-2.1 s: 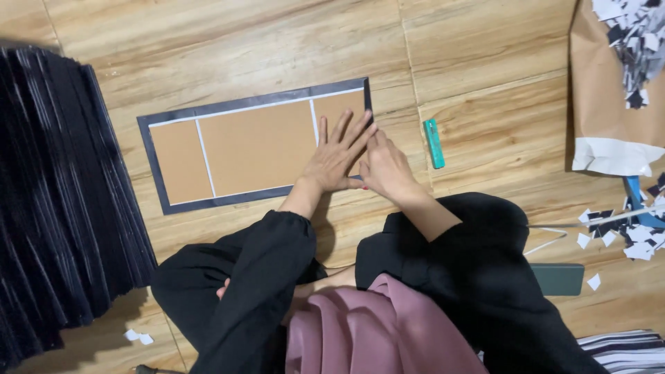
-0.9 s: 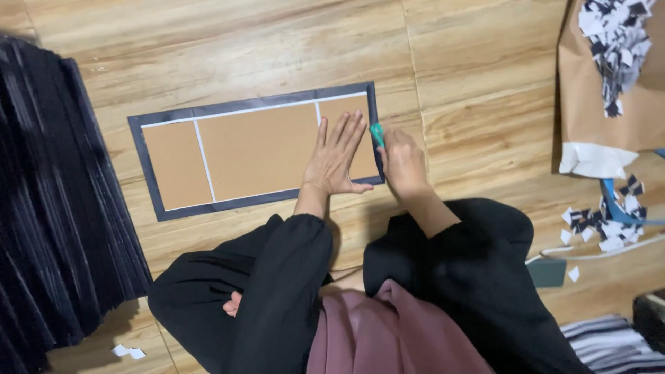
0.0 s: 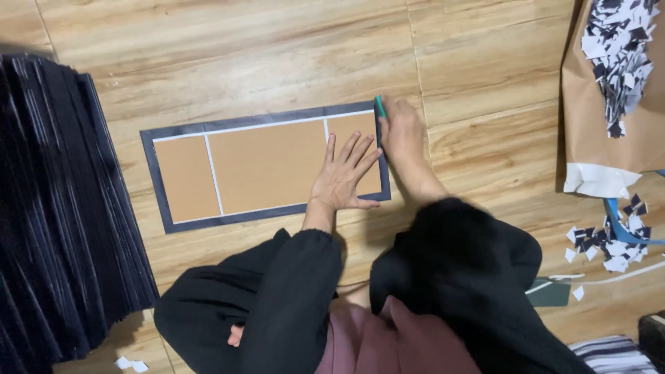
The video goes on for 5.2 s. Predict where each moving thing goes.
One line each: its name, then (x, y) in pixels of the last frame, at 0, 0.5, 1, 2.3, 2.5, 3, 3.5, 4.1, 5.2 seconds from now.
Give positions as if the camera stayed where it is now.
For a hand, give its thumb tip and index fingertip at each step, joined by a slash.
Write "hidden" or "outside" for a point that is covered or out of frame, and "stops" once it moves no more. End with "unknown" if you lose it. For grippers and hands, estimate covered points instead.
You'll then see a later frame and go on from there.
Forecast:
brown cardboard panel with black border: (268, 166) (268, 168) (268, 172) (271, 169) (274, 179) (314, 194) (322, 166) (304, 164) (298, 164)
small green utility cutter: (381, 110) (375, 137) (375, 122) (386, 182) (390, 207) (411, 180) (400, 191) (327, 61) (306, 60)
left hand: (379, 206)/(382, 151) (379, 205)/(382, 151) (380, 202)/(382, 148) (390, 203)/(369, 134) (387, 215)/(372, 149) (332, 220)/(296, 207) (329, 168)/(284, 144) (336, 186)/(310, 156) (333, 186)/(307, 155)
right hand: (380, 124)/(383, 103) (380, 145)/(374, 127) (378, 131)/(374, 114) (390, 190)/(393, 181) (396, 215)/(392, 200) (409, 188)/(415, 174) (397, 201)/(402, 187) (329, 73)/(328, 47) (317, 71)/(315, 54)

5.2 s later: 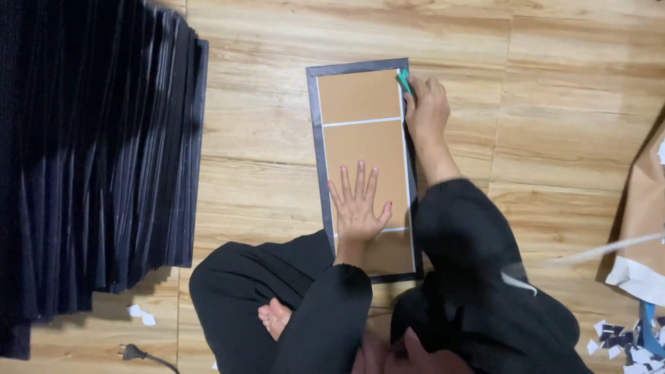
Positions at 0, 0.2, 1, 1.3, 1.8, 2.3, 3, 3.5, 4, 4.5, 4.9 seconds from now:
brown cardboard panel with black border: (365, 173) (366, 173) (364, 170) (367, 171) (369, 171) (370, 170) (371, 180) (388, 166) (370, 158) (349, 180) (342, 172)
small green utility cutter: (405, 83) (403, 123) (400, 106) (409, 217) (403, 153) (405, 154) (421, 241) (424, 240) (548, 206) (488, 192) (383, 159)
left hand: (389, 204)/(377, 168) (390, 204)/(378, 168) (388, 202)/(377, 168) (388, 200)/(379, 167) (390, 201)/(379, 167) (389, 201)/(379, 167) (336, 200)/(310, 189) (347, 171)/(336, 155) (398, 118)/(432, 122) (375, 198)/(358, 169) (366, 198)/(352, 167)
right hand: (407, 95)/(412, 80) (407, 136)/(406, 123) (408, 121)/(407, 107) (419, 226)/(412, 216) (412, 160)/(409, 156) (415, 169)/(415, 162) (422, 242)/(429, 223) (422, 243)/(423, 225) (546, 203)/(561, 203) (481, 203)/(493, 189) (393, 163)/(391, 157)

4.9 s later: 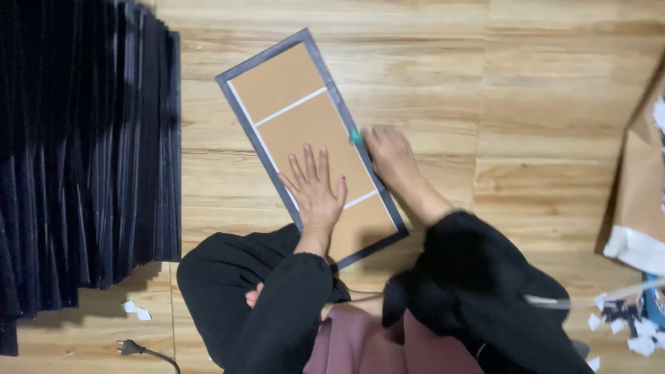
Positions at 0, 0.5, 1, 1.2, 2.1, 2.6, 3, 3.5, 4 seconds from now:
brown cardboard panel with black border: (313, 153) (308, 148) (307, 149) (304, 148) (312, 154) (310, 158) (347, 112) (351, 93) (347, 88)
small green utility cutter: (356, 138) (319, 71) (377, 203) (343, 130) (394, 221) (407, 226) (458, 178) (442, 134) (433, 162)
left hand: (343, 179)/(325, 148) (342, 174)/(322, 144) (340, 175)/(321, 144) (341, 176)/(322, 146) (341, 176)/(325, 148) (308, 204)/(284, 200) (377, 204)/(369, 178) (387, 186)/(389, 152) (385, 183)/(387, 147)
right hand: (366, 141)/(364, 135) (334, 81)/(330, 74) (388, 204)/(385, 201) (350, 133)/(354, 133) (398, 226)/(401, 220) (404, 222)/(414, 219) (457, 174)/(467, 168) (441, 145)/(447, 135) (437, 167)/(439, 159)

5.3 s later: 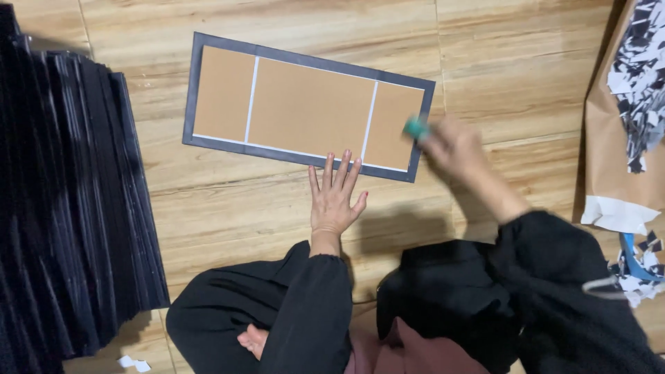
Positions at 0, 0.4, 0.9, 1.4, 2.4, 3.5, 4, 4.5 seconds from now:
brown cardboard panel with black border: (311, 108) (311, 108) (309, 110) (312, 109) (306, 111) (327, 151) (324, 149) (339, 154)
small green utility cutter: (418, 129) (427, 92) (430, 74) (408, 190) (420, 68) (410, 192) (399, 223) (401, 202)
left hand: (365, 194)/(361, 160) (365, 193)/(361, 160) (365, 195)/(361, 160) (366, 194)/(362, 160) (365, 195)/(359, 161) (346, 248)/(327, 224) (298, 226)/(278, 218) (316, 226)/(303, 225)
right hand: (424, 141)/(431, 134) (427, 105)/(432, 89) (429, 89)/(435, 76) (415, 193)/(413, 181) (419, 77)/(427, 65) (409, 198)/(420, 192) (390, 224)/(390, 216) (402, 196)/(409, 190)

